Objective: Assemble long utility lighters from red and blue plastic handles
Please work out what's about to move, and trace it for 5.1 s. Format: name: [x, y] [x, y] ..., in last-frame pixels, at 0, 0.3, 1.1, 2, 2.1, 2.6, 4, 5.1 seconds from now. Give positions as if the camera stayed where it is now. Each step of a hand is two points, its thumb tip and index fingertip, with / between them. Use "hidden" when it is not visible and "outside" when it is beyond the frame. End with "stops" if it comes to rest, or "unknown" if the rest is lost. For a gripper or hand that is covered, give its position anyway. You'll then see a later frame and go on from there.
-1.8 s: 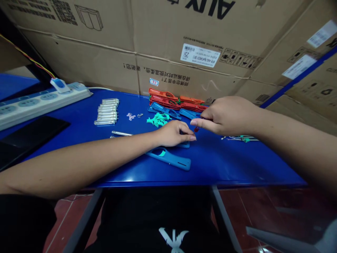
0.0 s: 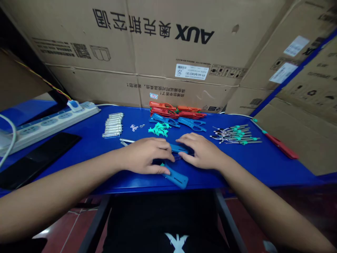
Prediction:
blue long utility lighter: [174, 148] [168, 145] [277, 151] [281, 158] stops
blue long utility lighter: [170, 174] [169, 172] [160, 164] [160, 164] [160, 164] [160, 164] [174, 164] [165, 157]
small red-handled screwdriver: [179, 157] [179, 157] [179, 157] [179, 157] [179, 157] [179, 157] [179, 157] [179, 135]
tiny metal screw: hidden hidden hidden hidden [166, 132] [186, 145] [184, 163] hidden
left hand: [169, 175]/[176, 166] [165, 182]/[172, 170] [143, 126]/[143, 127] [148, 134]/[148, 136] [162, 135]/[162, 136] [186, 149]/[185, 147] [175, 171]/[178, 162] [171, 163]/[174, 155]
right hand: [182, 155]/[175, 145] [176, 150]/[170, 143] [276, 155]/[287, 165] [189, 145]/[186, 140] [176, 141]/[174, 139] [191, 145]/[188, 147] [190, 169]/[183, 168] [184, 143]/[182, 139]

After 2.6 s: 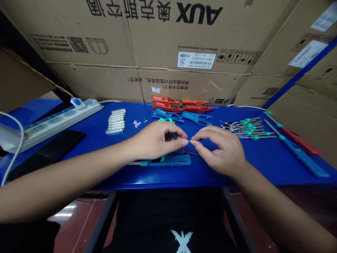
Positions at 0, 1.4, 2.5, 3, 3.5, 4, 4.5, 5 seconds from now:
blue long utility lighter: [164, 161] [177, 161] [167, 154] [168, 151] [168, 151] [171, 155] stops
small red-handled screwdriver: [187, 152] [187, 152] [183, 130] [175, 132] [175, 137] [171, 137] [174, 139] [176, 141]
tiny metal screw: [189, 141] [187, 159] hidden hidden hidden hidden hidden hidden
left hand: [189, 146]/[188, 143] [178, 167]/[182, 158] [174, 159]/[177, 151] [176, 158]/[178, 150] [178, 157]/[182, 150] [183, 147]/[180, 154] [182, 150]/[182, 155] [182, 151]/[183, 155]
right hand: [194, 142]/[192, 143] [194, 165]/[186, 164] [188, 138]/[185, 135] [179, 134]/[174, 118] [178, 139]/[179, 135] [175, 130]/[174, 130] [176, 136]/[182, 136] [179, 132]/[192, 133]

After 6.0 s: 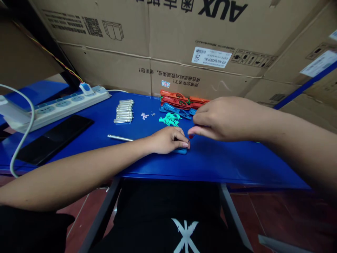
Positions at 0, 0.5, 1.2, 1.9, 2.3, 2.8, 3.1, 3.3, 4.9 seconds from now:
blue long utility lighter: [179, 150] [178, 151] [179, 149] [180, 149] [177, 147] [178, 147] [178, 147] [174, 146] [311, 159]
small red-handled screwdriver: [191, 136] [192, 136] [191, 136] [191, 132] [193, 132] [194, 132] [194, 135] hidden [303, 165]
left hand: [188, 146]/[189, 151] [188, 146]/[189, 152] [189, 144]/[192, 143] [192, 142]/[190, 145] [175, 155]/[179, 145] [175, 155]/[179, 146] [176, 155]/[179, 145] [170, 160]/[176, 142] [187, 142]/[193, 136]
right hand: [191, 130]/[201, 132] [189, 129]/[205, 131] [189, 130]/[204, 129] [193, 136]/[194, 130] [194, 134]/[202, 135] [194, 135]/[199, 135] [206, 133]/[199, 138] [202, 135]/[193, 141] [303, 167]/[296, 165]

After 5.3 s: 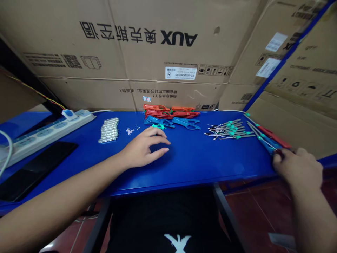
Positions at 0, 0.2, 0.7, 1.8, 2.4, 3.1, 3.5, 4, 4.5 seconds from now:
blue long utility lighter: [267, 145] [257, 147] stops
small red-handled screwdriver: [275, 150] [256, 145] [256, 151] [252, 148] stops
blue plastic handle half: hidden hidden [156, 121] [171, 157] [169, 157] [170, 157] [167, 158] [166, 158] [170, 156]
metal nozzle tube with green collar and wires: hidden hidden hidden [243, 121] [187, 134] [180, 168] [182, 166] [185, 166] [186, 160]
left hand: [167, 150]/[170, 145] [154, 128]/[153, 128] [148, 121]/[148, 121] [156, 157]/[156, 159] [158, 151]/[164, 141] [165, 154]/[166, 153] [164, 154]/[166, 154] [162, 155]/[165, 155] [160, 154]/[166, 154]
right hand: [276, 149]/[279, 153] [251, 147]/[256, 152] [257, 153]/[258, 152] [244, 124]/[243, 121] [188, 136]/[187, 135] [181, 167]/[178, 163] [171, 156]/[165, 156] [173, 157]/[167, 157] [183, 152]/[179, 151]

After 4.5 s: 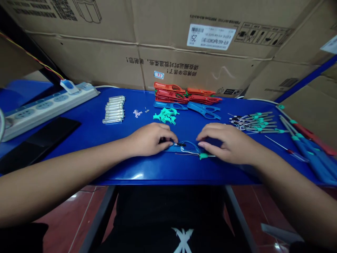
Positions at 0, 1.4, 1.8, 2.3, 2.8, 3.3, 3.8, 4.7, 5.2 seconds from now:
metal nozzle tube with green collar and wires: [203, 156] [211, 155] [222, 154] [208, 155] [203, 151] stops
left hand: [171, 144]/[178, 144] [180, 154]/[186, 152] [180, 154]/[185, 153] [179, 156]/[183, 150] [179, 156]/[183, 153] stops
right hand: [201, 146]/[196, 144] [211, 157]/[206, 155] [224, 157]/[218, 153] [207, 158]/[199, 154] [209, 154]/[200, 152] [206, 158]/[196, 152] [205, 153]/[198, 152] [204, 149]/[197, 151] [205, 152]/[197, 151]

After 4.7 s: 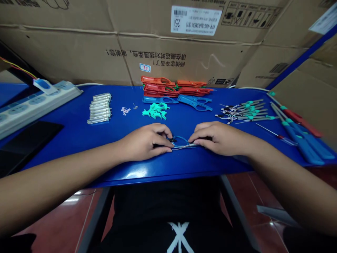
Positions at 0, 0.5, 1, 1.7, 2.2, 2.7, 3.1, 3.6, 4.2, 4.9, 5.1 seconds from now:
blue plastic handle half: [178, 143] [179, 142] [179, 142] [178, 143] [178, 143] [178, 143] [178, 142] [178, 142] [165, 135] stops
metal nozzle tube with green collar and wires: [194, 144] [193, 145] [194, 145] [194, 147] [193, 147] [192, 146] [192, 144] [193, 143] [203, 132] stops
left hand: [170, 150]/[175, 148] [170, 150]/[175, 149] [172, 151]/[174, 149] [171, 152]/[175, 152] [171, 152]/[174, 152] [172, 152]/[174, 149] [171, 152]/[174, 149] [171, 151]/[174, 149] [158, 130]/[163, 126] [105, 117]/[108, 118] [98, 118]/[101, 120]
right hand: [195, 142]/[188, 145] [197, 145]/[190, 145] [196, 145]/[191, 146] [188, 148]/[186, 150] [185, 150]/[184, 150] [187, 150]/[183, 150] [184, 149]/[183, 149] [194, 141]/[190, 142] [181, 112]/[177, 111] [182, 112]/[180, 113] [183, 113]/[180, 114]

